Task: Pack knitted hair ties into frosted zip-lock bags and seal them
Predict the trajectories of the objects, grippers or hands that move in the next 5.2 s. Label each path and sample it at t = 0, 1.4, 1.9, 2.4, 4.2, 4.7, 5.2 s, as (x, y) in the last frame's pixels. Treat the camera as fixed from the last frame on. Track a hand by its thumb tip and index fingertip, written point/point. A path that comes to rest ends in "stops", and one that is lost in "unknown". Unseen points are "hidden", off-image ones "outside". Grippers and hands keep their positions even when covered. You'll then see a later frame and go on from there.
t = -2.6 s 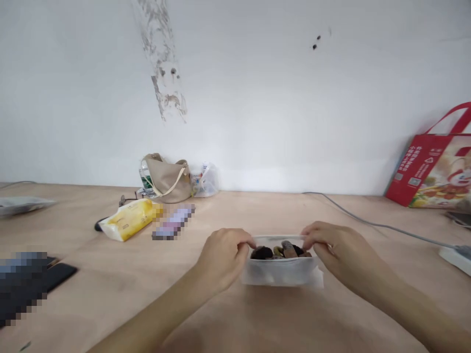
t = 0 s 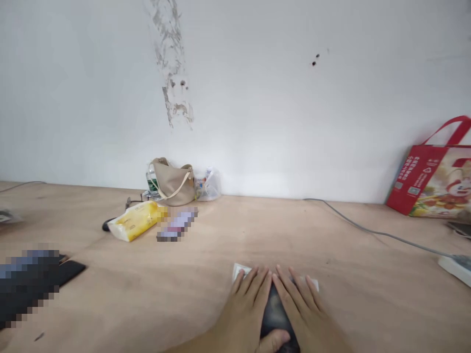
frosted zip-lock bag: (275, 309) (274, 301) (274, 301) (273, 301) (280, 294) (256, 290) (273, 279)
left hand: (281, 342)/(273, 276) (281, 328)/(271, 268) (282, 328)/(273, 269) (282, 328)/(273, 270) (276, 319)/(268, 266) (315, 321)/(303, 332) (287, 297)/(283, 310)
right hand: (285, 313)/(274, 279) (273, 332)/(271, 271) unknown

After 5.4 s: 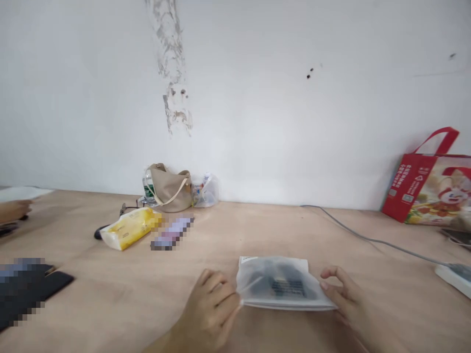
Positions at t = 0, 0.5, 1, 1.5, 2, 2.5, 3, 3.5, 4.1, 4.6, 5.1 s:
frosted zip-lock bag: (278, 283) (278, 291) (285, 285) (285, 294) (272, 301) (272, 303) (275, 290) (273, 302) (278, 311) (274, 302) (266, 233)
left hand: (236, 299)/(242, 313) (264, 308)/(260, 310) (266, 269)/(268, 281) (268, 257)/(269, 269) (252, 294)/(246, 292) (244, 292)/(235, 309) (245, 270)/(248, 285) (246, 285)/(254, 297) (233, 298)/(246, 306) (235, 295)/(242, 304) (241, 240)/(238, 243)
right hand: (317, 278)/(320, 282) (312, 291)/(307, 288) (260, 315)/(251, 296) (257, 309)/(249, 294) (317, 299)/(306, 283) (298, 282)/(312, 300) (296, 270)/(297, 285) (291, 287)/(295, 305) (314, 319)/(300, 305) (312, 309)/(301, 307) (293, 244)/(293, 252)

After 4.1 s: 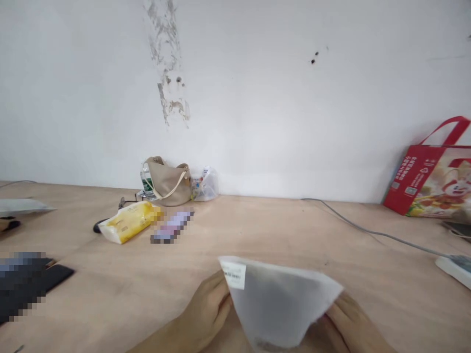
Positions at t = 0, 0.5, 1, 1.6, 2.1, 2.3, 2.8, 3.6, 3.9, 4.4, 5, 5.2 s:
frosted zip-lock bag: (278, 302) (274, 294) (266, 226) (264, 238) (268, 235) (268, 231) (268, 227) (266, 227) (268, 221) (268, 221) (266, 246) (265, 247)
left hand: (233, 290)/(246, 298) (235, 288)/(242, 296) (241, 233)/(238, 237) (253, 243)/(252, 237) (242, 236)/(247, 237) (238, 238)/(244, 234) (236, 239)/(242, 232) (233, 241)/(240, 234) (234, 244)/(242, 237) (235, 242)/(242, 237) (251, 232)/(251, 242) (252, 235)/(252, 238)
right hand: (314, 309)/(299, 296) (312, 300)/(301, 298) (293, 237)/(293, 245) (285, 240)/(279, 242) (294, 246)/(287, 240) (297, 249)/(289, 241) (299, 248)/(289, 237) (300, 249)/(291, 241) (302, 249)/(292, 246) (302, 247)/(295, 247) (286, 239)/(284, 249) (283, 242)/(278, 244)

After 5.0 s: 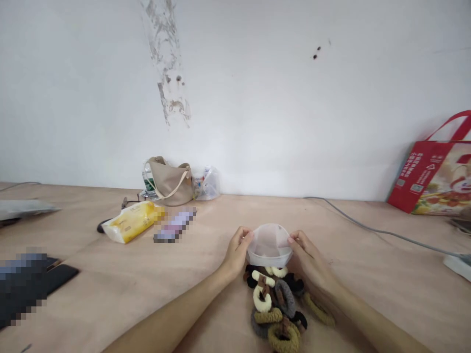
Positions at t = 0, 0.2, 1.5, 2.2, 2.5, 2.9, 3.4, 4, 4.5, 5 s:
olive knitted hair tie: (318, 310) (318, 310) (278, 251) (268, 244) (268, 244) (268, 244) (268, 244) hidden hidden hidden
olive knitted hair tie: (268, 317) (268, 317) (264, 297) (281, 288) (259, 247) (259, 247) (259, 247) hidden hidden hidden
olive knitted hair tie: (283, 337) (283, 337) (283, 337) (283, 337) (283, 337) (284, 311) (285, 292) (262, 247) (262, 247) hidden
olive knitted hair tie: hidden hidden hidden hidden hidden hidden (289, 344) (289, 344) (275, 311) (265, 287)
left hand: (253, 231)/(253, 241) (255, 234)/(255, 237) (250, 301)/(257, 303) (270, 333)/(275, 320) outside unknown
right hand: (290, 238)/(288, 248) (286, 241)/(281, 243) (294, 269)/(286, 258) (293, 302)/(288, 297) (295, 273)/(286, 261) outside (303, 301)/(295, 312) (300, 322)/(292, 330) (286, 344)/outside (302, 294)/(284, 269)

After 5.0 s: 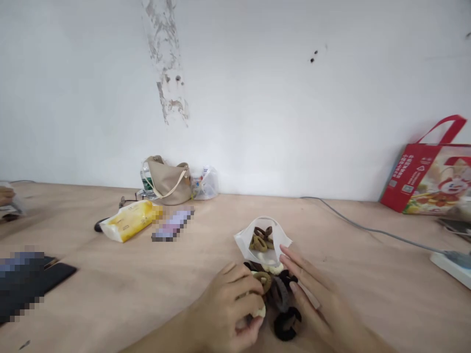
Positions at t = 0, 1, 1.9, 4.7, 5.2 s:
olive knitted hair tie: (261, 282) (269, 274) (266, 250) hidden hidden
cream knitted hair tie: (261, 309) (261, 309) (261, 309) (264, 295) (264, 296)
cream knitted hair tie: hidden hidden (260, 277) (277, 263) (277, 263)
left hand: (259, 312)/(266, 313) (257, 306)/(264, 313) (263, 323)/(268, 318) (269, 312)/(273, 315) (255, 306)/(269, 301)
right hand: (296, 289)/(280, 266) (274, 313)/(266, 298) (287, 288)/(270, 279) unknown

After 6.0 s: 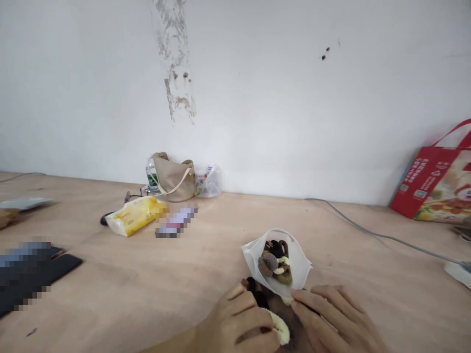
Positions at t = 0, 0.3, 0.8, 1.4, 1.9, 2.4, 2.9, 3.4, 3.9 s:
cream knitted hair tie: (278, 328) (267, 271) (275, 281) stops
grey knitted hair tie: (283, 329) (283, 329) (283, 329) (283, 329) (299, 313) (298, 313) (298, 312) (288, 284) (278, 256)
black knitted hair tie: (304, 302) (304, 302) (308, 308) (286, 262) (280, 255) hidden hidden hidden hidden
black knitted hair tie: (254, 289) (254, 289) (254, 289) (258, 290) (261, 305) (277, 274) (282, 268) hidden hidden
left hand: (277, 337)/(279, 342) (265, 291)/(278, 294) outside/(291, 351) (268, 318)/(271, 324) (258, 321)/(264, 322) (263, 282)/(278, 290) (237, 303)/(245, 307) (266, 269)/(275, 269) (257, 288)/(264, 270)
right hand: (315, 315)/(294, 310) (328, 299)/(313, 304) (316, 312)/(305, 322) (309, 294)/(292, 286) (318, 309)/(299, 313) (311, 311)/(298, 322) (307, 309)/(300, 320) (305, 307)/(294, 317) (294, 267)/(288, 276)

